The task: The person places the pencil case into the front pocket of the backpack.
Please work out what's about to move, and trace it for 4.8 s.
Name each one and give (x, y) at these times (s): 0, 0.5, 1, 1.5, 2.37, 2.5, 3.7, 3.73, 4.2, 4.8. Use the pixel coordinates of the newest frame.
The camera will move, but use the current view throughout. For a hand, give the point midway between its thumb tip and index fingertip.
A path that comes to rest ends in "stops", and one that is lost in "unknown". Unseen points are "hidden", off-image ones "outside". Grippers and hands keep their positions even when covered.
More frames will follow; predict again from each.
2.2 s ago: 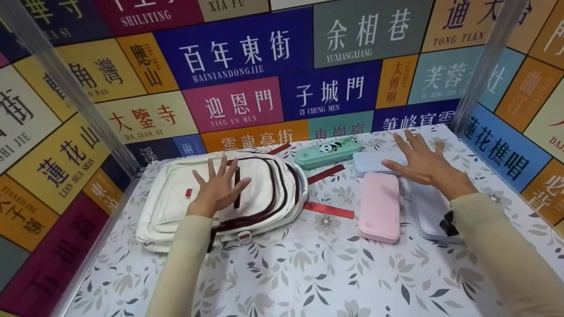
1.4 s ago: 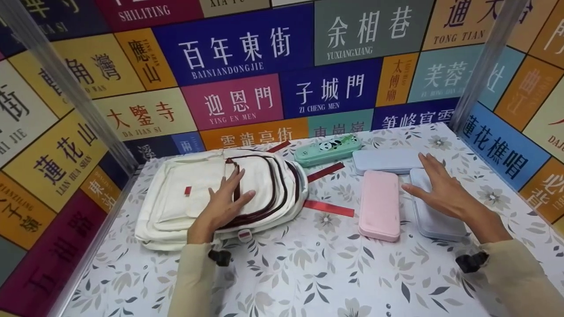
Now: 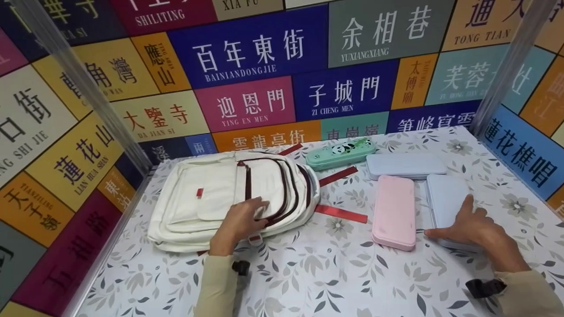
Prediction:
light blue pencil case: (451, 206) (455, 204) (461, 199) (462, 175) (438, 166) (433, 166) (374, 167) (374, 167) (351, 164) (322, 162)
left hand: (273, 208) (273, 206) (270, 202) (267, 197) (259, 190) (256, 189) (250, 187) (250, 187) (247, 186) (239, 184)
right hand: (455, 210) (465, 218) (473, 209) (477, 189) (462, 176) (457, 176) (397, 176) (396, 176) (372, 171) (345, 169)

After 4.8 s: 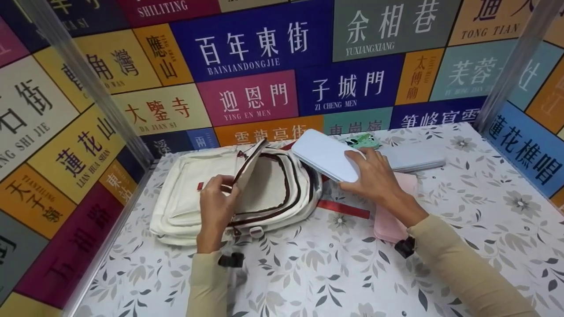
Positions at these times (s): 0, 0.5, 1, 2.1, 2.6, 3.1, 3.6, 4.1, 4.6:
light blue pencil case: (326, 157) (298, 167) (268, 185) (262, 188) (261, 188) (253, 187) (247, 189) stops
right hand: (349, 164) (321, 172) (293, 182) (290, 180) (293, 177) (273, 177) (264, 182) (276, 167) (269, 175)

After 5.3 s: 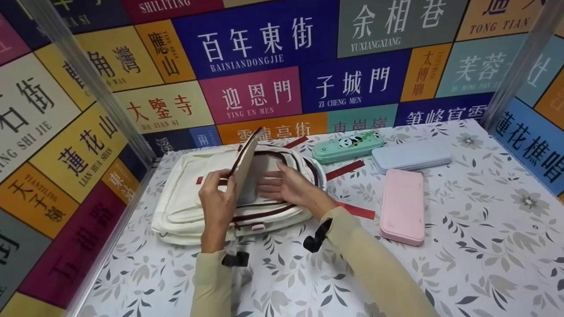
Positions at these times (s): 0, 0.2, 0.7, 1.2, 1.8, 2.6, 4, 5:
pink pencil case: (403, 205) (403, 205) (403, 205) (403, 205) (405, 204) (404, 203) (408, 200) (370, 176)
right hand: (276, 164) (286, 158) (314, 157) (362, 169) (398, 187) (409, 205) (434, 210) (395, 178)

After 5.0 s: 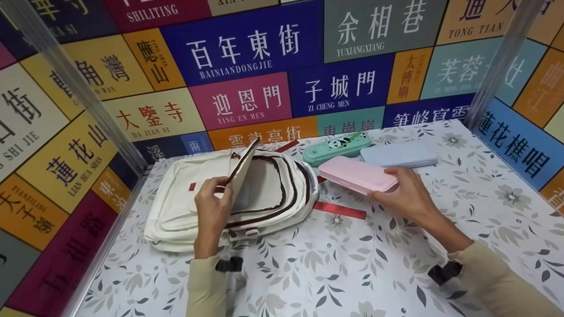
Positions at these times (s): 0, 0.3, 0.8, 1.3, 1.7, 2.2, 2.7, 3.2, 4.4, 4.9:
pink pencil case: (358, 176) (337, 167) (295, 162) (272, 164) (268, 166) (265, 166) (268, 162) (267, 164) (253, 169) (255, 173)
right hand: (383, 178) (361, 169) (319, 162) (293, 161) (287, 162) (284, 159) (294, 153) (289, 152) (269, 166) (273, 169)

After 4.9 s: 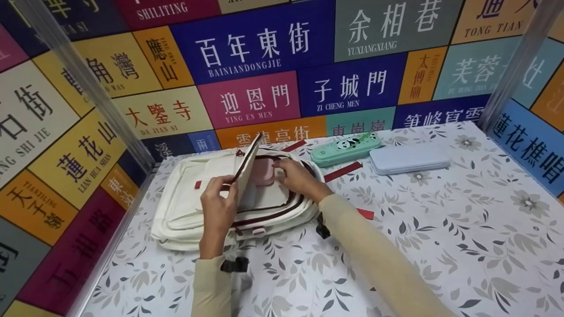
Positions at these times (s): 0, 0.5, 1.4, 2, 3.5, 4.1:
right hand: (280, 169) (277, 172) (271, 174) (271, 160) (275, 154) (284, 142)

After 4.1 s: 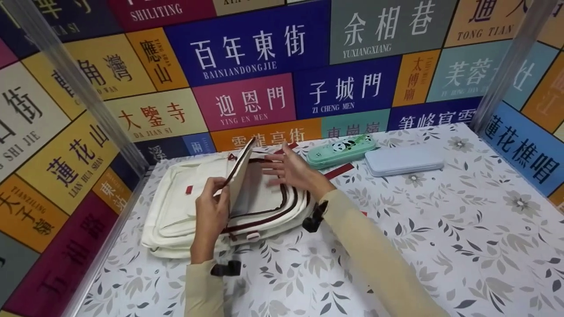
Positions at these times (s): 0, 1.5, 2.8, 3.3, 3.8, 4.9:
light blue pencil case: (405, 160) (405, 160) (400, 159) (404, 166) (402, 168) (356, 165)
left hand: (235, 180) (209, 183) (196, 202) (196, 201) (196, 194) (197, 194)
right hand: (280, 145) (396, 139) (422, 152) (433, 164) (430, 168) (383, 164)

